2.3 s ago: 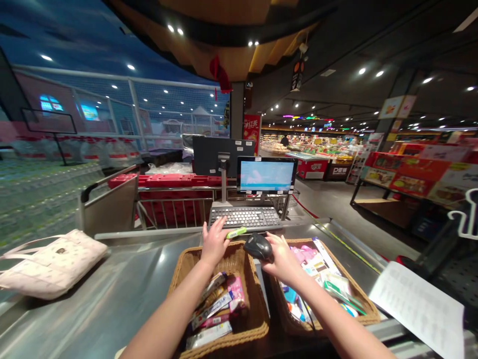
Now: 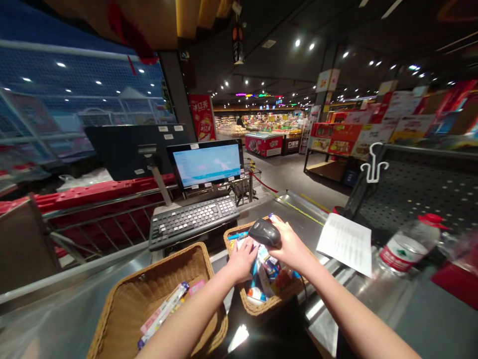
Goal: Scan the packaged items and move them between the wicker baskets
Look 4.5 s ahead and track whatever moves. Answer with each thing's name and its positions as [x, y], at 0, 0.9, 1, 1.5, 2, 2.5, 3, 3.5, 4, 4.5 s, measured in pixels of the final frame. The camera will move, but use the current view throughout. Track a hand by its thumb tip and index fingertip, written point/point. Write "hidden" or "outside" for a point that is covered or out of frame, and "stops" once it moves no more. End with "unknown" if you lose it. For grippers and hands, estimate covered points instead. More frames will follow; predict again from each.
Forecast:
black handheld barcode scanner: [265, 233] [264, 230] [265, 230] [265, 230] [252, 229] [241, 238] [234, 245] [224, 250] [204, 257] [185, 271]
blue correction tape pack: hidden hidden hidden [244, 241] [233, 231] [224, 232] [217, 233] [207, 239] [183, 256] [172, 289]
left hand: [251, 281]/[260, 248] [250, 275]/[255, 272] [249, 273]/[253, 270] [238, 242]/[245, 238] [227, 233]/[233, 228] [217, 236]/[221, 230] [208, 238]/[212, 233] [197, 245]/[203, 239] [173, 265]/[179, 257] [166, 296]/[168, 289]
right hand: [271, 247]/[264, 230] [269, 244]/[264, 227] [270, 244]/[265, 226] [267, 243]/[264, 224] [257, 242]/[253, 227] [250, 252]/[241, 240] [243, 259]/[232, 246] [235, 263]/[222, 250] [213, 271]/[205, 261] [196, 282]/[193, 278]

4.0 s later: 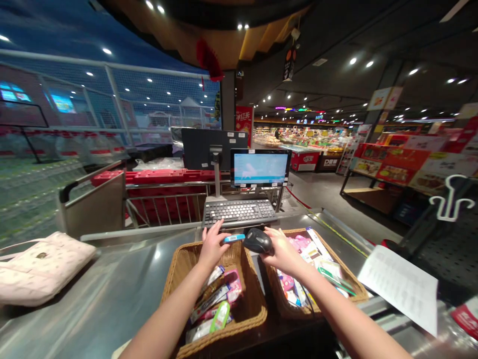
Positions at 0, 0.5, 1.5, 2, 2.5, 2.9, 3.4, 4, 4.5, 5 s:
black handheld barcode scanner: [258, 241] [239, 249] [269, 240] [304, 235] [305, 232] [302, 232] [296, 234] [293, 233] [284, 228] [279, 228]
blue correction tape pack: [234, 238] [220, 263] [218, 298] stops
slim white and grey box: hidden hidden hidden hidden hidden [289, 254] [270, 241] [270, 226] [265, 220] [258, 221]
left hand: [226, 242]/[231, 238] [216, 267]/[217, 262] [254, 264]/[257, 252] [297, 251]/[302, 245] unknown
right hand: [265, 255]/[258, 246] [247, 261]/[244, 257] [276, 252]/[270, 242] [309, 247]/[301, 234] [312, 244]/[303, 232] [308, 243]/[300, 231] [304, 245]/[295, 236] [300, 245]/[293, 235] [292, 241]/[284, 229] [287, 240]/[281, 231]

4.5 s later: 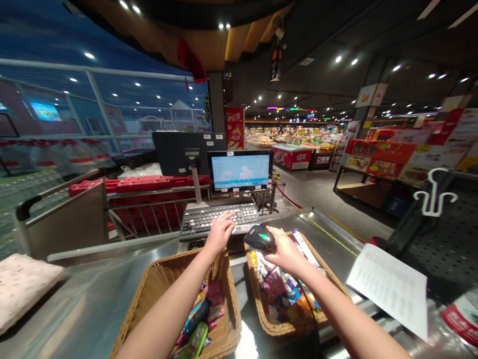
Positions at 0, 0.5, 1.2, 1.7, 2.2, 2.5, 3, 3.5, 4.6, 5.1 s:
black handheld barcode scanner: [260, 238] [254, 239] [229, 241] [212, 252] [206, 256] [207, 255] [240, 243] [283, 240] [292, 232] [286, 232]
slim white and grey box: [242, 229] [232, 231] [192, 239] [172, 270] [175, 292] [175, 301] hidden hidden hidden hidden
long blue pen pack: hidden hidden hidden hidden [259, 247] [259, 247] [259, 247] [259, 247] [263, 243] [259, 230]
left hand: [233, 226]/[236, 230] [224, 227]/[226, 233] [186, 235]/[190, 240] [172, 264]/[176, 269] [178, 280]/[181, 286] [175, 290]/[179, 295] [204, 270]/[207, 265] [249, 255]/[251, 249] [256, 241]/[258, 243] [248, 229]/[249, 232]
right hand: [267, 253]/[260, 240] [261, 252]/[255, 242] [233, 254]/[228, 246] [217, 263]/[212, 259] [211, 268]/[207, 263] [213, 269]/[209, 264] [245, 256]/[239, 243] [287, 254]/[283, 238] [298, 243]/[291, 231] [291, 244]/[286, 229]

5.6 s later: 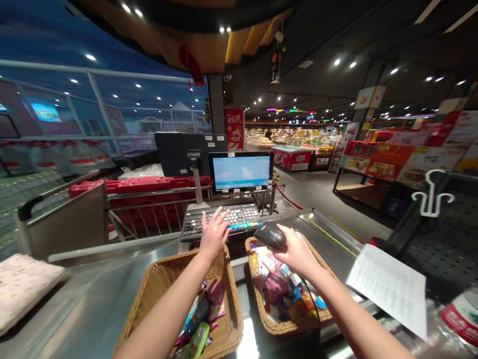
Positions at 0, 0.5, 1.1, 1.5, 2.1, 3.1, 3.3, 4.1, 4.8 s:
black handheld barcode scanner: [270, 236] [259, 241] [245, 241] [233, 245] [218, 254] [212, 263] [223, 257] [290, 231] [291, 233]
long blue pen pack: [243, 226] [232, 230] [216, 234] [203, 244] [189, 267] [189, 308] stops
left hand: [229, 228]/[231, 230] [218, 232]/[219, 233] [200, 238]/[202, 239] [186, 249]/[189, 250] [171, 272]/[175, 274] [173, 304]/[179, 304] [184, 297]/[187, 296] [277, 278]/[271, 253] [275, 270]/[271, 257]
right hand: [276, 250]/[270, 233] [265, 254]/[258, 240] [250, 253]/[245, 242] [237, 257]/[231, 245] [224, 268]/[215, 249] [218, 279]/[210, 259] [229, 272]/[221, 252] [294, 245]/[288, 230] [298, 245]/[291, 231]

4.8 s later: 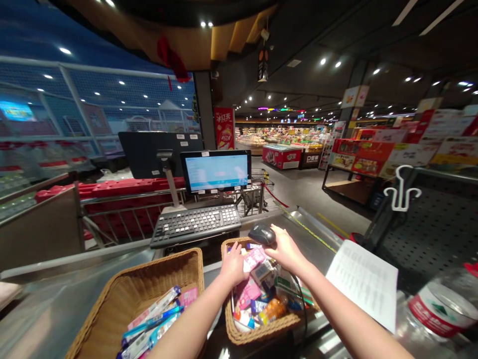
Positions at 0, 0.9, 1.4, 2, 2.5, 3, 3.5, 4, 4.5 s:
black handheld barcode scanner: [262, 235] [263, 237] [243, 237] [217, 236] [199, 243] [189, 256] [180, 270] [180, 276] [197, 270]
flat pink packet: [253, 258] [240, 233] [226, 226] [194, 232] [175, 242] [161, 262] [162, 291] [161, 323] [157, 332]
left hand: [249, 274]/[246, 260] [233, 246]/[231, 233] [215, 238]/[215, 226] [183, 246]/[184, 230] [162, 258]/[165, 240] [150, 276]/[152, 259] [149, 311]/[155, 289] [144, 346]/[158, 315] [156, 329]/[165, 301]

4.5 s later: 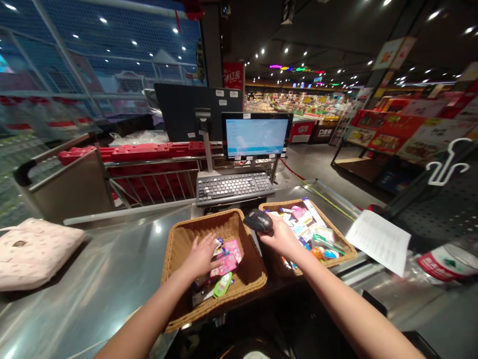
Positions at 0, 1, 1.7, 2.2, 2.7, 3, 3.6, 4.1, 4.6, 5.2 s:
black handheld barcode scanner: [258, 221] [323, 195] [323, 195] [326, 198] [323, 195] [318, 195] [301, 200] [278, 206] [267, 210] [255, 216]
slim blue, white and gold packet: hidden hidden hidden [299, 219] [295, 206] [287, 194] [273, 190] [253, 192] [240, 196] [226, 207]
left hand: [221, 262]/[221, 245] [303, 231]/[299, 227] [308, 238]/[301, 228] [294, 220]/[293, 224] [282, 199]/[282, 205] [274, 190]/[275, 199] [257, 187]/[259, 197] [236, 190]/[239, 197] [222, 194]/[226, 202] [210, 205]/[214, 214]
right hand: [263, 234]/[261, 226] [326, 205]/[323, 200] [325, 205]/[322, 199] [329, 207]/[325, 199] [325, 207]/[322, 191] [320, 207]/[318, 190] [306, 213]/[300, 197] [286, 220]/[276, 206] [275, 225]/[265, 209] [262, 229]/[253, 217]

